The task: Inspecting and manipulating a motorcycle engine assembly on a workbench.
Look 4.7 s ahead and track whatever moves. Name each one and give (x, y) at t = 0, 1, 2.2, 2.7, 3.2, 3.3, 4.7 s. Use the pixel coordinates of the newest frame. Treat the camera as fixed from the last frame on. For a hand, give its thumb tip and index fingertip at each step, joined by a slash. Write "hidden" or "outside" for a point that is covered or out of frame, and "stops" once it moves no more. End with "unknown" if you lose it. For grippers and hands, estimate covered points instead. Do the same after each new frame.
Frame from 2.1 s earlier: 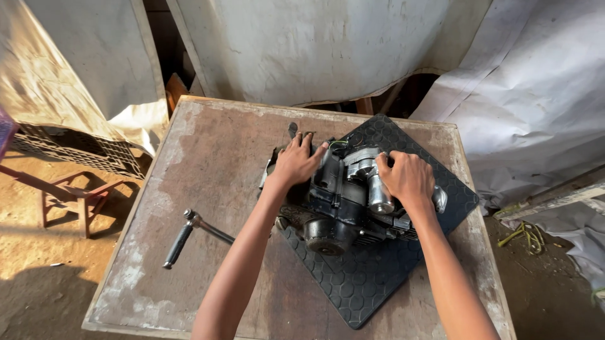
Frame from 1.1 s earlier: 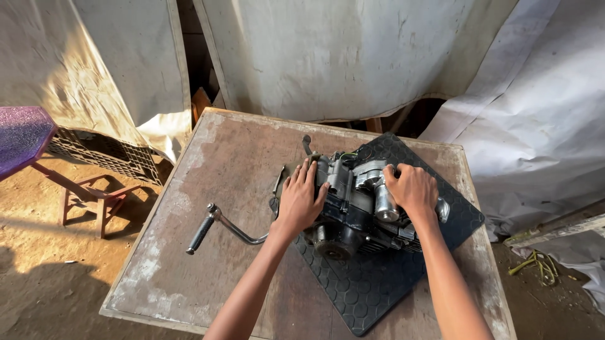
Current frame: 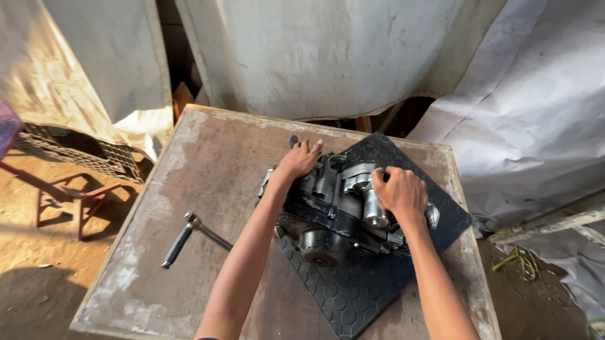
left hand: (317, 156)/(319, 142) (326, 161)/(329, 153) (323, 160)/(319, 148) (320, 157)/(319, 150) (315, 188)/(311, 163) (316, 191)/(311, 166) (326, 175)/(316, 155)

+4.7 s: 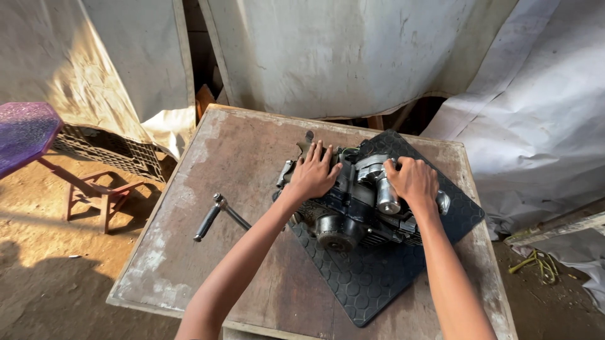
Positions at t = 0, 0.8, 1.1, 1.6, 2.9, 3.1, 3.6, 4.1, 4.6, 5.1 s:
olive green cloth: (311, 161) (321, 161) (318, 163) (312, 160) (312, 159) (312, 160) (310, 158) (326, 170) (314, 159) (310, 164)
left hand: (339, 165)/(330, 147) (341, 136)/(326, 134) (347, 147)/(333, 146) (337, 174)/(328, 156) (347, 153)/(333, 142) (346, 167)/(333, 149) (346, 157)/(333, 144) (350, 138)/(332, 136) (348, 152)/(334, 143) (344, 166)/(331, 149)

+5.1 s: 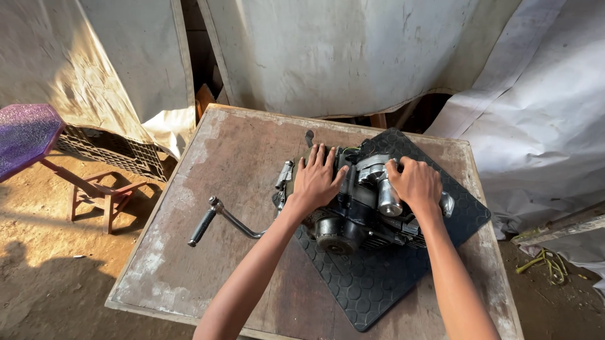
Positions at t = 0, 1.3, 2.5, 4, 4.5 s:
olive green cloth: (310, 165) (308, 163) (328, 166) (328, 171) (319, 158)
left hand: (345, 167)/(332, 149) (346, 170)/(336, 151) (358, 147)/(343, 136) (343, 139)/(332, 135) (343, 170)/(330, 152)

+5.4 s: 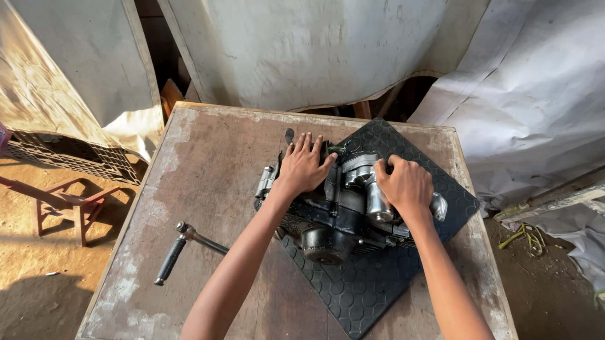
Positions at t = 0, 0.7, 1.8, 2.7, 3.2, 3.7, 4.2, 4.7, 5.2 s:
olive green cloth: (301, 163) (300, 168) (307, 163) (290, 174) (296, 167) (288, 174) (268, 186) (294, 175) (289, 177)
left hand: (334, 156)/(318, 138) (330, 163)/(316, 146) (341, 134)/(325, 124) (310, 190)/(301, 165) (310, 140)/(308, 133) (303, 158)/(303, 143) (288, 200)/(284, 175) (307, 155)/(303, 141) (306, 154)/(308, 142)

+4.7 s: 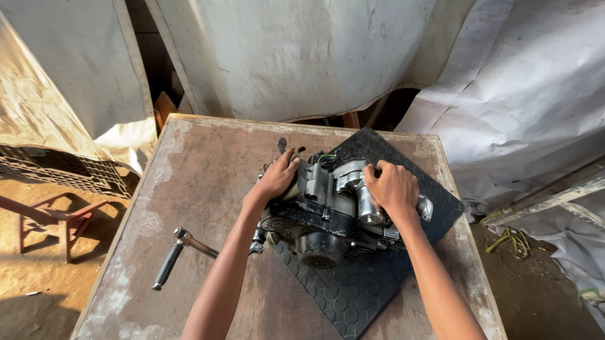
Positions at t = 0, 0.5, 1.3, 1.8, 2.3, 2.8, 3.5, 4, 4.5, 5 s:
motorcycle engine with kick-start lever: (335, 209) (333, 209) (335, 208) (331, 211) (325, 217) (330, 218) (326, 218) (315, 216) (315, 213) (310, 210)
olive green cloth: (286, 181) (282, 182) (265, 186) (266, 173) (265, 171) (277, 172) (279, 170) (297, 154) (277, 160) (265, 180)
black patterned rubber mat: (364, 239) (364, 239) (364, 239) (364, 239) (364, 239) (364, 239) (364, 239) (355, 261) (336, 295) (336, 295)
left hand: (299, 161)/(294, 149) (297, 160)/(300, 149) (287, 192)/(288, 175) (278, 177)/(287, 162) (270, 162)/(281, 152) (296, 189)/(292, 167) (307, 201)/(300, 167) (292, 181)/(309, 154) (279, 182)/(287, 155) (264, 201)/(261, 181)
right hand: (370, 168)/(377, 177) (370, 168)/(376, 177) (366, 168)/(373, 181) (367, 182)/(372, 201) (358, 196)/(371, 213) (358, 184)/(358, 186) (363, 192)/(349, 191) (352, 210)/(344, 200) (380, 215)/(372, 204) (374, 210)/(367, 207)

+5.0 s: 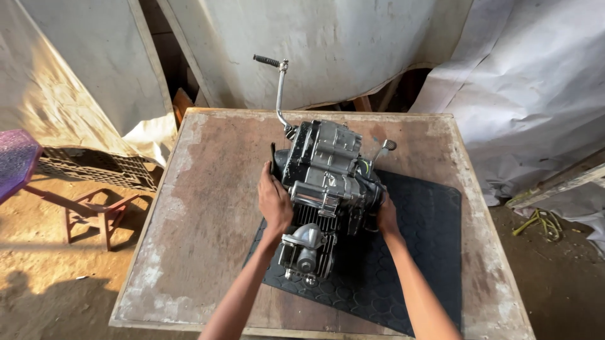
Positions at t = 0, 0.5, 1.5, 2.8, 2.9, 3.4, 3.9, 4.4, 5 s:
olive green cloth: (274, 162) (275, 162) (300, 144) (402, 198) (374, 196) (362, 195) (365, 193) (361, 202) (358, 202)
left hand: (274, 183)/(271, 164) (272, 182)/(270, 162) (287, 147)/(300, 128) (337, 154)/(334, 147) (336, 155)/(332, 137) (330, 157)/(328, 126) (314, 150)/(317, 144) (307, 148)/(313, 144) (306, 149)/(309, 146)
right hand: (383, 189)/(377, 187) (378, 204)/(373, 201) (381, 203)/(377, 193) (411, 184)/(424, 188) (360, 198)/(375, 192) (350, 185)/(373, 180) (359, 190)/(369, 182) (364, 201)/(372, 187) (349, 209)/(367, 193)

